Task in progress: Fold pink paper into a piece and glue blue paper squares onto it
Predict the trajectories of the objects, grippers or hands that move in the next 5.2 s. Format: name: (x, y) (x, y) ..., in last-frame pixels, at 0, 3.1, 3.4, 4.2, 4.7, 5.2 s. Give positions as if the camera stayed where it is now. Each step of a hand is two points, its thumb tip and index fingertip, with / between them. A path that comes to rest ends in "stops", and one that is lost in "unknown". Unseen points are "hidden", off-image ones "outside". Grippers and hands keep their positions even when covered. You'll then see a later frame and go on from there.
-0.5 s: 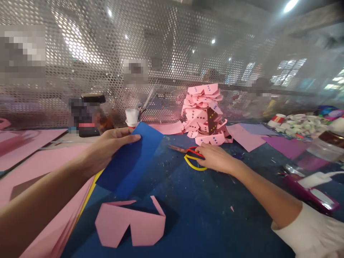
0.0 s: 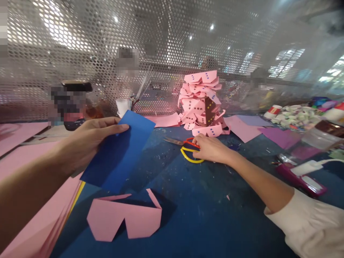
blue paper sheet: (119, 153) hidden hidden hidden (133, 177) (134, 177)
red and yellow scissors: (187, 147) (197, 156) (199, 155) (204, 157) (200, 159) (200, 167)
right hand: (195, 153)/(196, 147) (203, 165)/(201, 164) (204, 166)/(200, 163) (201, 176)/(196, 169) (197, 174)/(199, 171) (198, 181)/(203, 180)

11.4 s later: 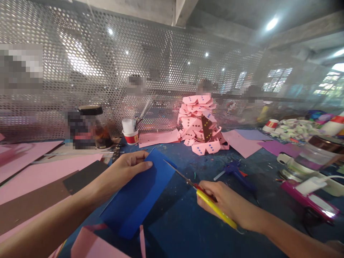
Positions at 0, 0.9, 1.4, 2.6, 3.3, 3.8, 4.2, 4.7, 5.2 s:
blue paper sheet: (139, 193) (138, 194) (140, 198) (140, 199) (140, 200) (140, 200) (141, 200) (143, 205) (144, 205)
left hand: (157, 167)/(156, 166) (157, 167)/(156, 167) (161, 170)/(157, 171) (163, 171)/(159, 173) (164, 173)/(159, 173) (161, 171)/(154, 175) (161, 170)/(156, 175) (164, 172)/(159, 181) (163, 172)/(158, 181)
right hand: (198, 201)/(208, 205) (199, 207)/(203, 205) (198, 208)/(202, 204) (199, 206)/(208, 206) (201, 207)/(208, 206) (200, 206)/(200, 208) (199, 208)/(199, 207) (198, 209)/(199, 207) (198, 206)/(200, 208)

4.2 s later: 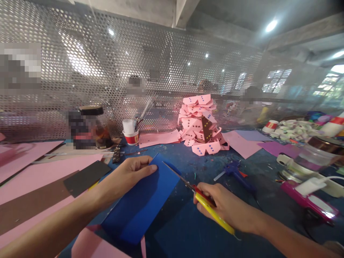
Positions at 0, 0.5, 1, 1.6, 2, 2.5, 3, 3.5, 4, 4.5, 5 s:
blue paper sheet: (141, 200) (144, 205) (145, 205) (145, 205) (145, 206) (146, 209) (148, 212) (148, 211) (148, 212) (147, 211) (156, 215)
red and yellow scissors: (196, 191) (195, 193) (195, 193) (195, 193) (195, 193) (195, 195) (195, 195) (195, 195) (195, 196) (200, 184) (200, 185)
left hand: (162, 171)/(157, 175) (164, 172)/(160, 181) (163, 172)/(159, 182) (165, 171)/(157, 182) (165, 171)/(157, 181) (166, 179)/(163, 185) (168, 178)/(163, 188) (168, 178)/(163, 187) (168, 181)/(162, 187) (169, 178)/(159, 185) (174, 184)/(165, 193)
right hand: (199, 208)/(199, 207) (198, 210)/(199, 207) (198, 207)/(200, 209) (199, 210)/(201, 210) (199, 209)/(200, 209) (199, 211)/(199, 209) (199, 210)/(202, 211) (200, 211)/(202, 212) (200, 211)/(199, 212) (193, 196)/(197, 199) (192, 195)/(197, 201)

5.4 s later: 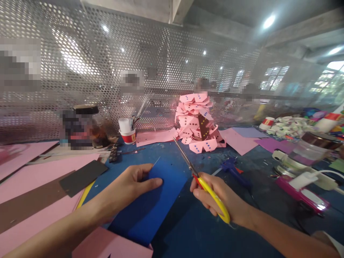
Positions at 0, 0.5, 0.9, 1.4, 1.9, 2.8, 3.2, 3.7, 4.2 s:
blue paper sheet: (150, 203) (136, 186) (135, 181) (134, 182) (133, 182) (63, 172) (120, 137) (129, 175) (123, 176)
left hand: (167, 183)/(164, 184) (152, 164)/(154, 157) (151, 163)/(152, 156) (152, 164)/(152, 156) (152, 163)/(152, 157) (103, 149)/(100, 138) (147, 159)/(148, 157) (139, 177)/(141, 162) (134, 176)/(137, 162)
right hand: (193, 191)/(194, 192) (197, 196)/(198, 194) (199, 199)/(196, 195) (196, 193)/(198, 193) (196, 194)/(200, 194) (196, 189)/(201, 190) (196, 187)/(202, 188) (198, 188)/(201, 189) (196, 189)/(200, 191)

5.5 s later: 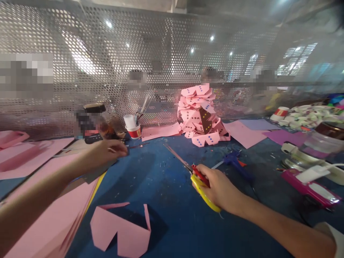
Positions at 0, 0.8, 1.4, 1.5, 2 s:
red and yellow scissors: (194, 174) (195, 174) (197, 154) (193, 151) (181, 152)
narrow blue paper strip: hidden hidden (175, 165) (172, 167) (169, 170)
right hand: (194, 180)/(199, 183) (194, 181)/(200, 181) (187, 164)/(191, 166) (182, 161)/(186, 163) (174, 161)/(176, 163)

